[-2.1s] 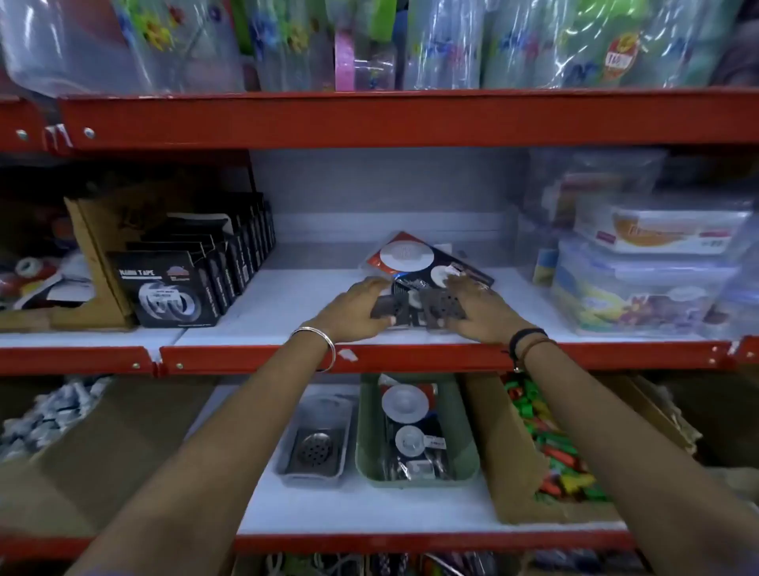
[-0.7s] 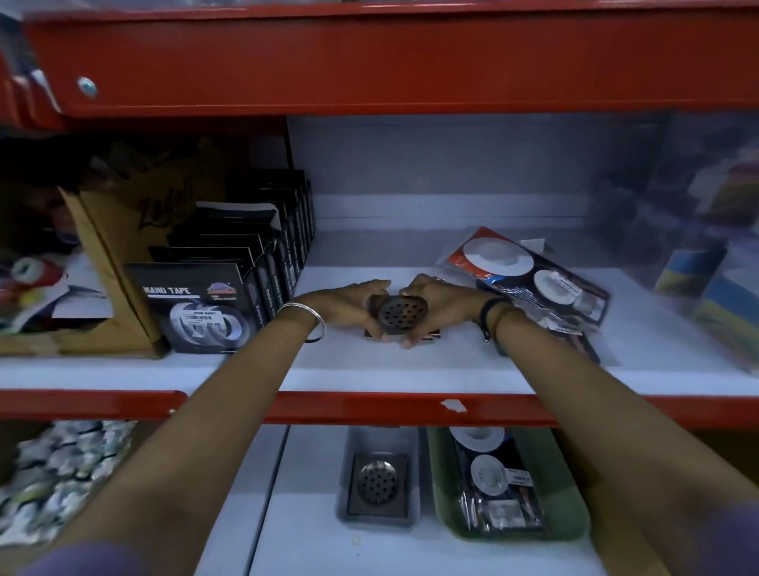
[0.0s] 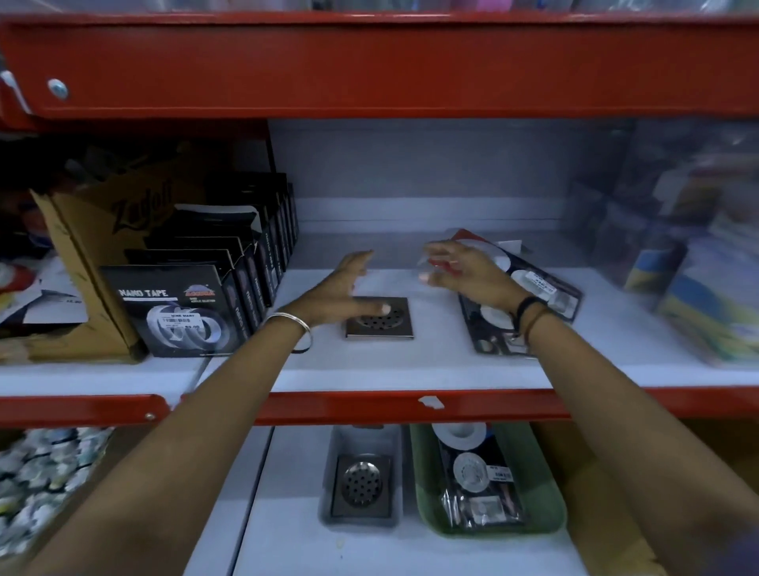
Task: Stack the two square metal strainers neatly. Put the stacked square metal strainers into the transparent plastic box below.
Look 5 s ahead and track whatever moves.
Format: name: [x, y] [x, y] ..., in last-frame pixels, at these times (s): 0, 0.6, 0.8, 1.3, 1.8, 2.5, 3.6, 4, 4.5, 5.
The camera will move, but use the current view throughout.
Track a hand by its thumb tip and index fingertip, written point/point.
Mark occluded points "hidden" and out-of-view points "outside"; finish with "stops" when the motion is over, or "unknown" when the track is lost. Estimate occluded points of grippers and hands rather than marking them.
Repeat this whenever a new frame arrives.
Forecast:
square metal strainer: [382, 318] [382, 318] [382, 318] [382, 318] [382, 318] [379, 313] [355, 467] [358, 473] [357, 481] [357, 481]
round strainer package: [518, 276] [510, 268] [512, 290] [517, 314] stops
left hand: [390, 310]/[376, 253] [490, 275]/[486, 262] [493, 291]/[486, 281] [489, 322]/[470, 312] [413, 332]/[390, 289] [309, 362]/[283, 305] [307, 360]/[284, 309] [307, 361]/[286, 311] [308, 364]/[291, 313] [307, 364]/[294, 312]
right hand: [419, 279]/[421, 254] [549, 264]/[570, 270] [550, 292]/[566, 301] [551, 319]/[560, 328] [533, 321]/[545, 286] [372, 340]/[378, 296] [353, 506]/[357, 442] [354, 505]/[361, 450] [384, 466]/[362, 426] [370, 335]/[389, 312]

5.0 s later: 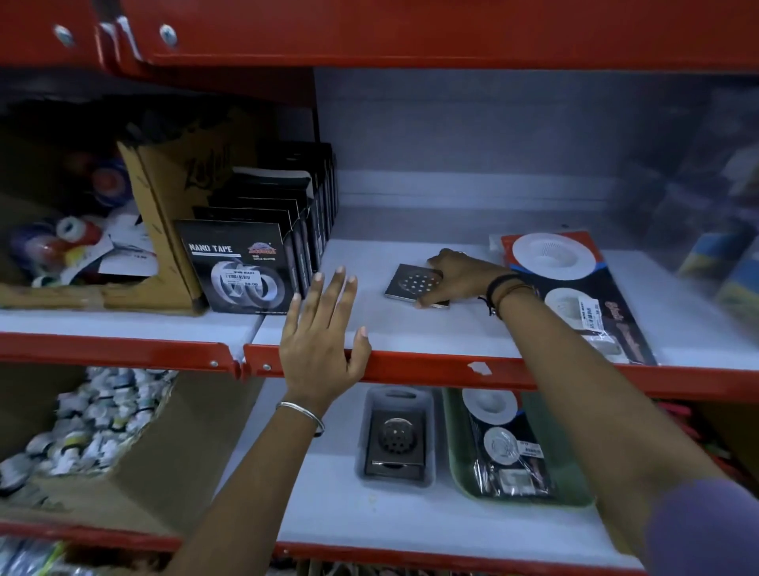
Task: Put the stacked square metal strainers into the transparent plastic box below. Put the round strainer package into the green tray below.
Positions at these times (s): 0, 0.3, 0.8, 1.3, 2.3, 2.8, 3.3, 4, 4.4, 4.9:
square metal strainer: [415, 285] [422, 275] [436, 461] [390, 449] hidden hidden [400, 452] stops
round strainer package: [569, 293] [569, 293] [569, 293] [569, 293] [570, 295] [610, 264] [605, 500] [521, 458] [539, 454] [538, 458]
round strainer package: hidden hidden hidden hidden hidden hidden [600, 313] [600, 313] [600, 313] [577, 302]
left hand: [359, 325]/[347, 275] [357, 324]/[342, 274] [357, 324]/[337, 274] [357, 324]/[337, 276] [555, 301]/[509, 306] [567, 287]/[573, 319] [585, 569]/[550, 571] [500, 504]/[491, 475] [529, 464]/[520, 450] [559, 317]/[546, 320]
right hand: [414, 304]/[431, 284] [421, 308]/[428, 275] [426, 507]/[433, 463] [388, 478]/[395, 431] [620, 302]/[638, 310] [672, 266]/[667, 271] [700, 540]/[700, 540] [580, 499]/[582, 467] [594, 454]/[585, 446] [604, 314]/[615, 306]

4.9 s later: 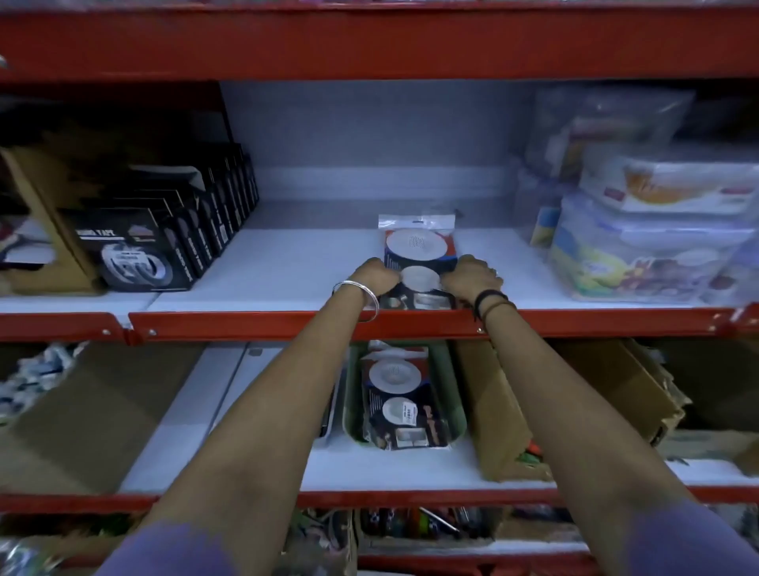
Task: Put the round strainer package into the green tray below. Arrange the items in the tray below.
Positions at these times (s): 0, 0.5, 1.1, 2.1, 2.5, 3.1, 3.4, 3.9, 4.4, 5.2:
round strainer package: [419, 266] [409, 241] [388, 466] [400, 392] [406, 400] [406, 400] [406, 400] [406, 400] [398, 387] [400, 399]
small transparent plastic box: [330, 410] [330, 410] [330, 410] [330, 410] [330, 410] [330, 410] [330, 410] [298, 395] [304, 394] [304, 400]
left hand: [398, 278]/[391, 282] [376, 275]/[381, 281] [374, 544]/[359, 514] [313, 412]/[311, 405] [291, 406]/[304, 380] [289, 433]/[305, 388] [287, 433]/[303, 388] [306, 373]/[304, 362] [387, 402]/[382, 395] [290, 454]/[299, 428]
right hand: [443, 276]/[460, 270] [458, 242]/[464, 269] [436, 481]/[446, 484] [360, 384]/[374, 368] [315, 406]/[314, 385] [304, 434]/[312, 393] [308, 438]/[320, 392] [334, 361]/[353, 357] [409, 393]/[419, 389] [380, 445]/[386, 444]

